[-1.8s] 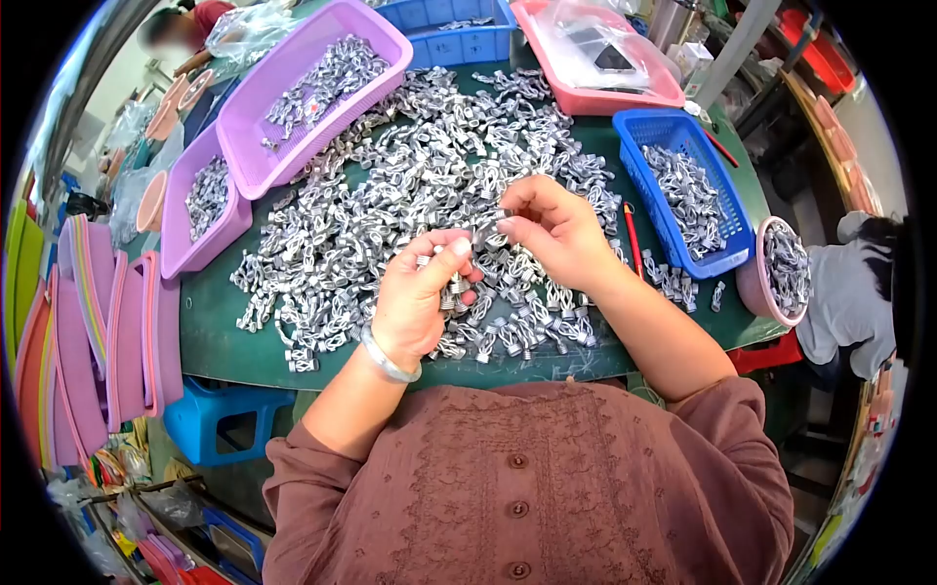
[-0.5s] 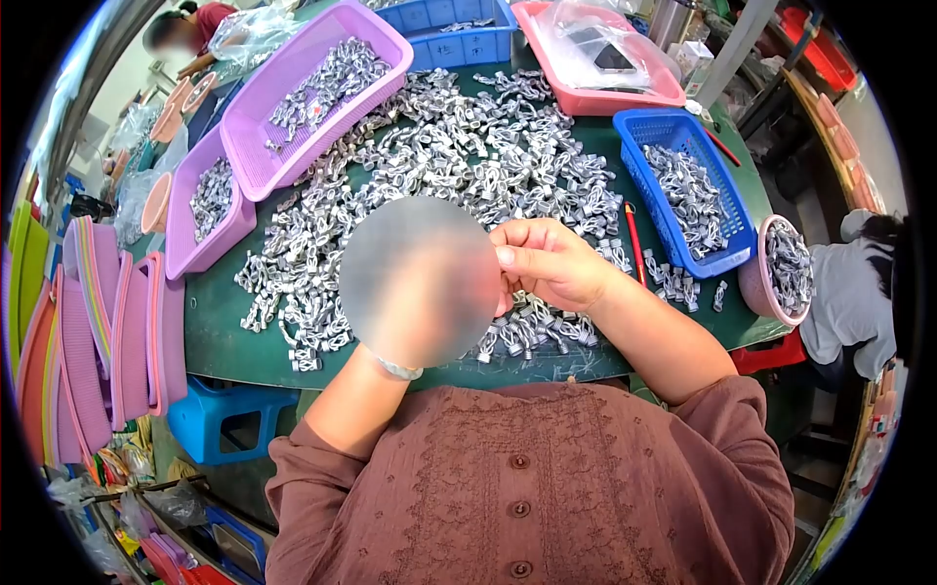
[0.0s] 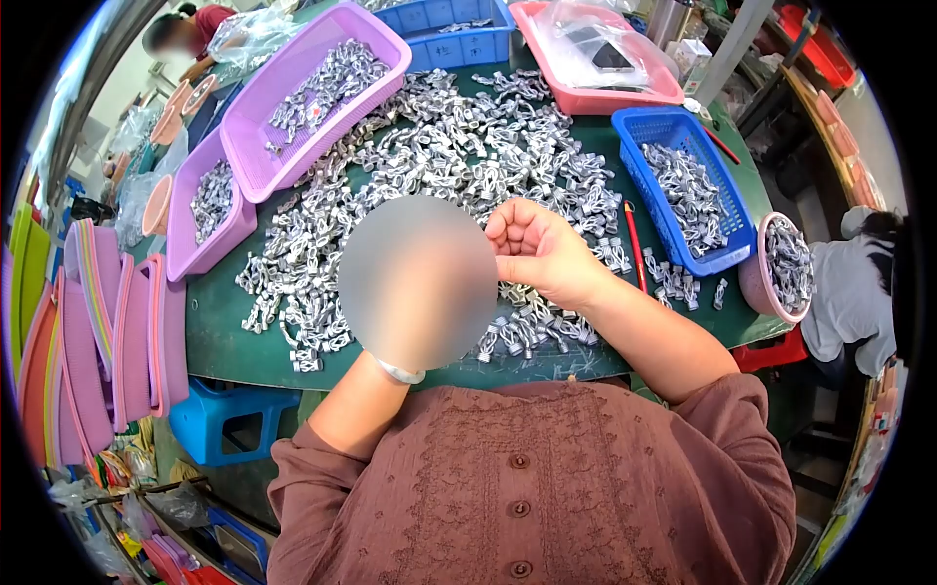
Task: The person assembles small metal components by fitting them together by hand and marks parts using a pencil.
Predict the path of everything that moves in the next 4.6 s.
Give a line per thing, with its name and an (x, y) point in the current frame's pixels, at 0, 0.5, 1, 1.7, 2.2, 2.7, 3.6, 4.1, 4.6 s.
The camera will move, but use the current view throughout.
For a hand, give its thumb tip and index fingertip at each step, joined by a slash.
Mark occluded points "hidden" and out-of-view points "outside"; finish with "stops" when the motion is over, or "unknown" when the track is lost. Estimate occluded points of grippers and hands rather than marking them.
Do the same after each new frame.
small silver metal part: hidden hidden hidden hidden hidden hidden hidden (483, 239) (489, 268)
left hand: (452, 242)/(469, 238) (372, 270)/(389, 274) (252, 420)/(259, 414) (323, 411)/(315, 424) (479, 264)/(482, 238) (490, 264)/(491, 234) (473, 261)/(478, 225) (464, 245)/(472, 220) (476, 252)/(487, 240)
right hand: (486, 263)/(492, 236) (497, 240)/(496, 231) (488, 291)/(488, 275) (493, 278)/(485, 268) (493, 271)/(499, 255) (496, 262)/(499, 245) (504, 251)/(514, 233) (497, 260)/(509, 246) (637, 284)/(634, 270)

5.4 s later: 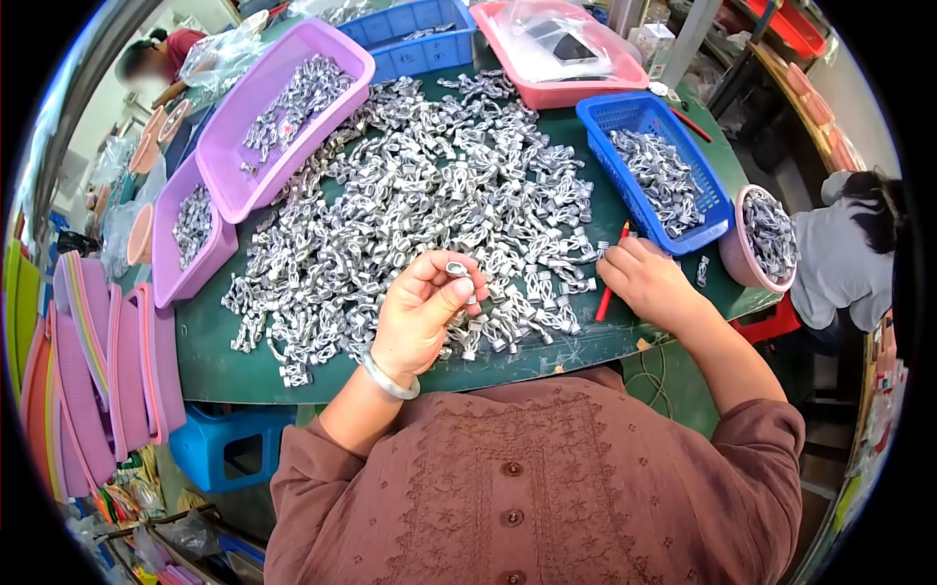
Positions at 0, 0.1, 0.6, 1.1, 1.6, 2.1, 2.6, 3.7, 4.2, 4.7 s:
red pencil-like tool: (612, 275) (609, 278) (599, 249) (584, 247) (592, 249) (584, 253) hidden (590, 253) (596, 242) (621, 244)
left hand: (465, 280)/(470, 265) (465, 279)/(468, 267) (482, 297)/(487, 279) (484, 304)/(494, 286) (481, 314)/(489, 283) (485, 313)/(496, 284) (467, 308)/(467, 276) (478, 286)/(482, 267) (462, 273)/(471, 247) (462, 282)/(472, 258)
right hand: (621, 284)/(612, 271) (621, 288)/(612, 275) (592, 252)/(578, 245) (566, 252)/(552, 248) (573, 254)/(560, 249) (561, 265)/(554, 255) (586, 251)/(577, 243) (573, 259)/(565, 250) (591, 238)/(577, 235) (602, 248)/(602, 235)

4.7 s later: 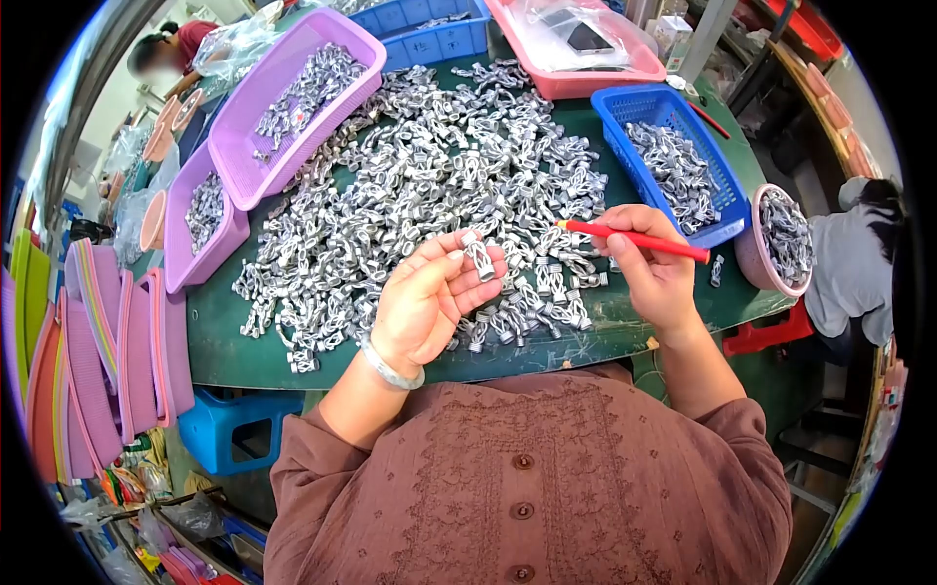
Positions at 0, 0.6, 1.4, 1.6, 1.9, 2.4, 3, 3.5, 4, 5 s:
small silver metal part: (479, 256) (502, 246) hidden hidden hidden hidden hidden hidden hidden hidden
left hand: (469, 273)/(480, 249) (486, 246)/(502, 233) (615, 168)/(616, 159) (595, 233)/(598, 219) (582, 257)/(594, 237) (526, 269)/(528, 252) (538, 285)/(534, 223) (535, 283)/(524, 226) (511, 242)/(521, 249) (501, 243)/(521, 217)
right hand: (613, 242)/(613, 229) (627, 270)/(620, 244) (649, 276)/(640, 247) (643, 278)/(632, 249) (637, 270)/(624, 243) (601, 284)/(604, 278) (547, 284)/(555, 270) (540, 281)/(533, 259) (553, 264)/(540, 254) (536, 283)/(545, 248)

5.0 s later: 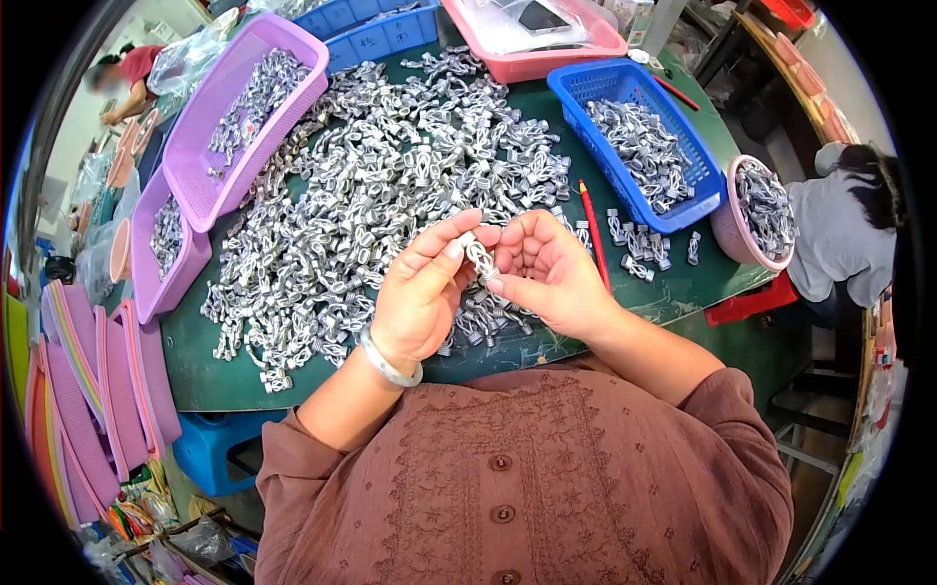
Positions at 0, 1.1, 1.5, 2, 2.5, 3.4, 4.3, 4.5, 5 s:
small silver metal part: hidden hidden hidden hidden hidden (532, 229) (501, 245) stops
left hand: (456, 244)/(475, 214) (476, 270)/(477, 246) (497, 279)/(498, 247) (519, 279)/(513, 260) (484, 238)/(491, 253) (452, 235)/(475, 225) (498, 265)/(490, 238) (503, 269)/(500, 242) (480, 231)/(492, 246)
right hand: (497, 283)/(504, 245) (543, 249)/(539, 244) (539, 253)/(537, 246) (511, 270)/(514, 258) (523, 253)/(512, 250) (545, 232)/(543, 224) (516, 253)/(514, 241) (509, 255)/(505, 250) (530, 235)/(510, 240)

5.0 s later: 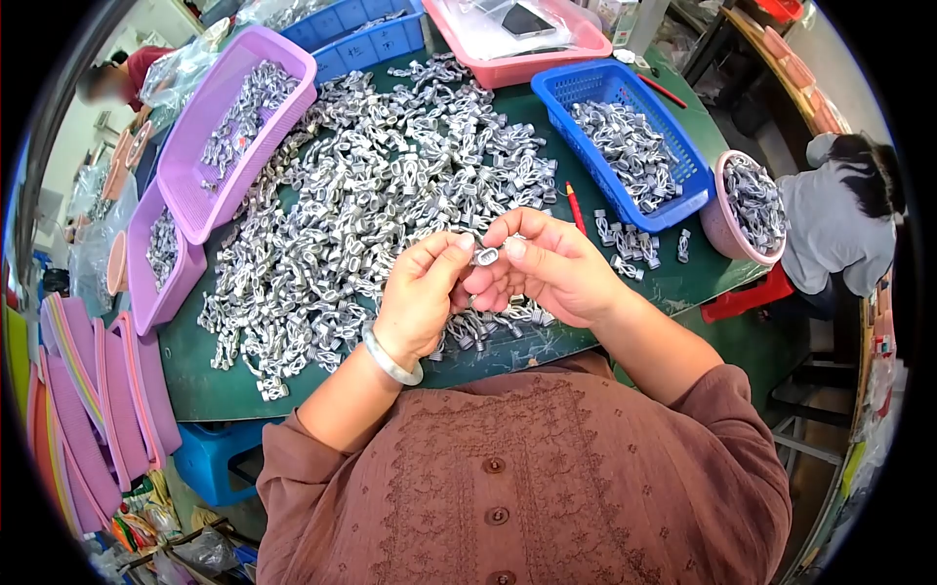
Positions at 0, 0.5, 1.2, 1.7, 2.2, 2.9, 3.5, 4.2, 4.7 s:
small silver metal part: hidden hidden hidden hidden hidden hidden hidden (484, 258) (459, 202)
handful of silver metal parts: hidden hidden hidden hidden (444, 276) hidden hidden hidden (416, 286)
left hand: (465, 237)/(477, 251) (460, 237)/(469, 246) (456, 241)/(467, 235) (451, 245)/(468, 226) (453, 249)/(455, 237) (497, 278)/(491, 248) (473, 238)/(481, 247) (458, 236)/(465, 239) (406, 230)/(435, 237)
right hand: (513, 239)/(494, 245) (513, 240)/(496, 248) (503, 264)/(500, 248) (503, 270)/(502, 234) (530, 249)/(530, 239) (510, 256)/(502, 250) (513, 250)/(505, 248) (510, 259)/(505, 250) (480, 194)/(467, 190)

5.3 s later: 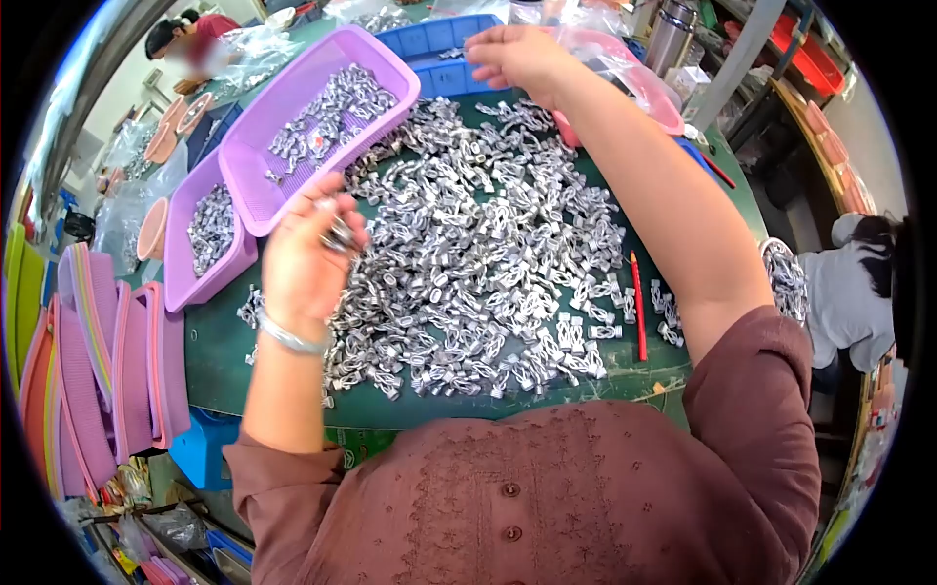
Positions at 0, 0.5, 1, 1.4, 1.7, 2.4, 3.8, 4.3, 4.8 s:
handful of silver metal parts: (338, 234) (279, 303) hidden hidden hidden hidden hidden hidden hidden
small silver metal part: hidden hidden hidden (491, 256) (509, 290) (527, 307) (517, 301) (466, 326) hidden
left hand: (331, 204)/(336, 181) (276, 281)/(283, 257) (289, 465)/(290, 459) (326, 465)/(327, 455) (338, 443)/(335, 452) (518, 318)/(521, 295) (492, 298)/(508, 271) (480, 311)/(479, 297) (512, 336)/(518, 320)
right hand: (471, 52)/(468, 47) (527, 236)/(514, 216) (479, 240)/(464, 237) (502, 264)/(491, 248) (519, 295)/(506, 284) (525, 325)/(533, 298) (530, 316)/(530, 278) (534, 340)/(540, 329) (529, 347)/(524, 330)

